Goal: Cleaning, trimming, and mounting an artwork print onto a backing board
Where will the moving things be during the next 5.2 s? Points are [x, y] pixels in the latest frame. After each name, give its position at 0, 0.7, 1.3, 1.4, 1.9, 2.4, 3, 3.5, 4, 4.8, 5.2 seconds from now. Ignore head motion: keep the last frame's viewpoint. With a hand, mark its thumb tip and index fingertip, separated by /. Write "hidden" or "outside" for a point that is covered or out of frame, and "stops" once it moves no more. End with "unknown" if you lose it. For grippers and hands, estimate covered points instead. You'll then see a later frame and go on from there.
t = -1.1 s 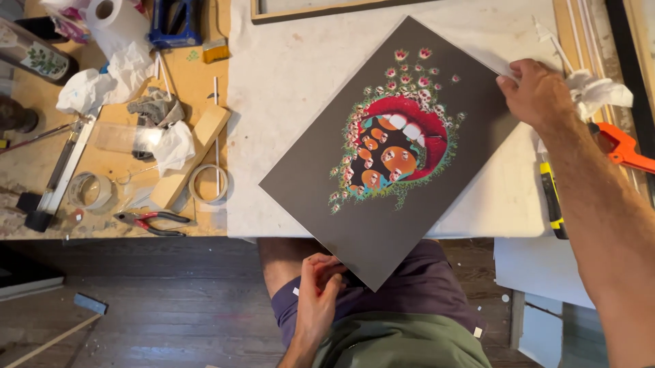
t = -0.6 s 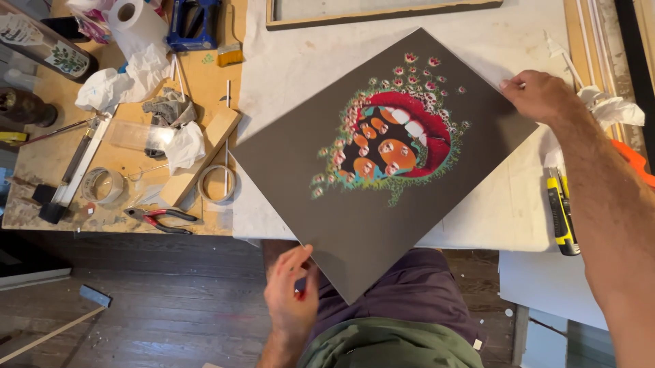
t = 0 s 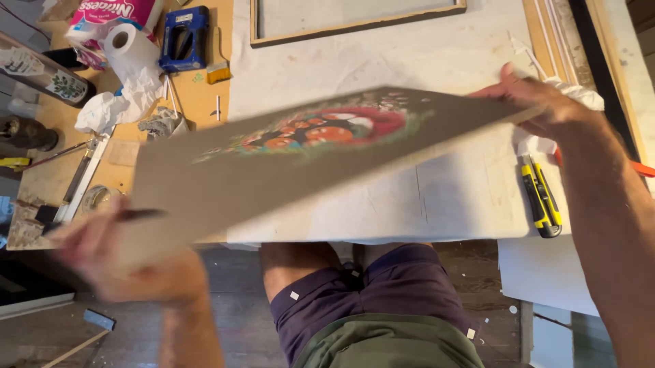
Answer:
red lips art print on backing board: [302, 158] [253, 116] [404, 212] [405, 215] [370, 228] [374, 214] [367, 166] [363, 150] [374, 169] [387, 178] [388, 181]
left hand: [134, 205]/[120, 215] [52, 165]/[31, 146] [245, 216]/[236, 200] [248, 218]/[241, 201] [238, 230]/[229, 219] [228, 218]/[221, 203] [237, 150]/[235, 155] [212, 137]/[218, 136] [175, 188]/[216, 164] [253, 206]/[247, 183] [248, 204]/[243, 183]
right hand: [503, 69]/[468, 101] [460, 113]/[444, 103] [545, 226]/[545, 238] [544, 229]/[547, 234] [497, 247]/[527, 217] [516, 241]/[528, 210] [514, 153]/[524, 139] [530, 144]/[535, 125] [541, 156]/[536, 132] [532, 189]/[522, 163] [542, 201]/[541, 173]

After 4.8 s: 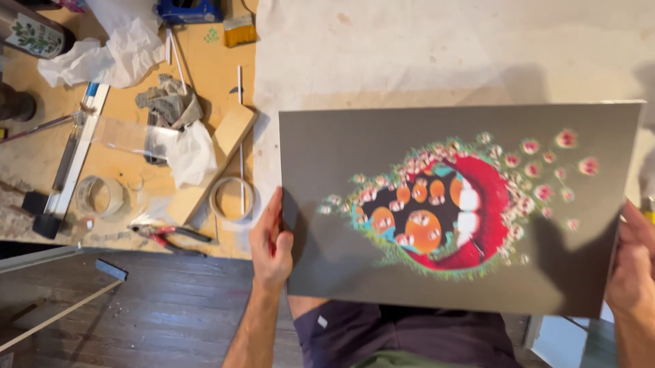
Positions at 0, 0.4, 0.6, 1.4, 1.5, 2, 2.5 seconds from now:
red lips art print on backing board: [453, 208] [452, 209] [447, 205] [443, 201] [441, 202] [443, 214] [453, 212]
left hand: [285, 228]/[278, 193] [283, 235]/[272, 194] [283, 234]/[272, 196] [279, 233]/[267, 199] [279, 233]/[268, 198] [280, 228]/[271, 196] [281, 215]/[272, 190]
right hand: [632, 244]/[620, 203] [635, 254]/[634, 211] [636, 245]/[633, 197] [626, 244]/[633, 202] stops

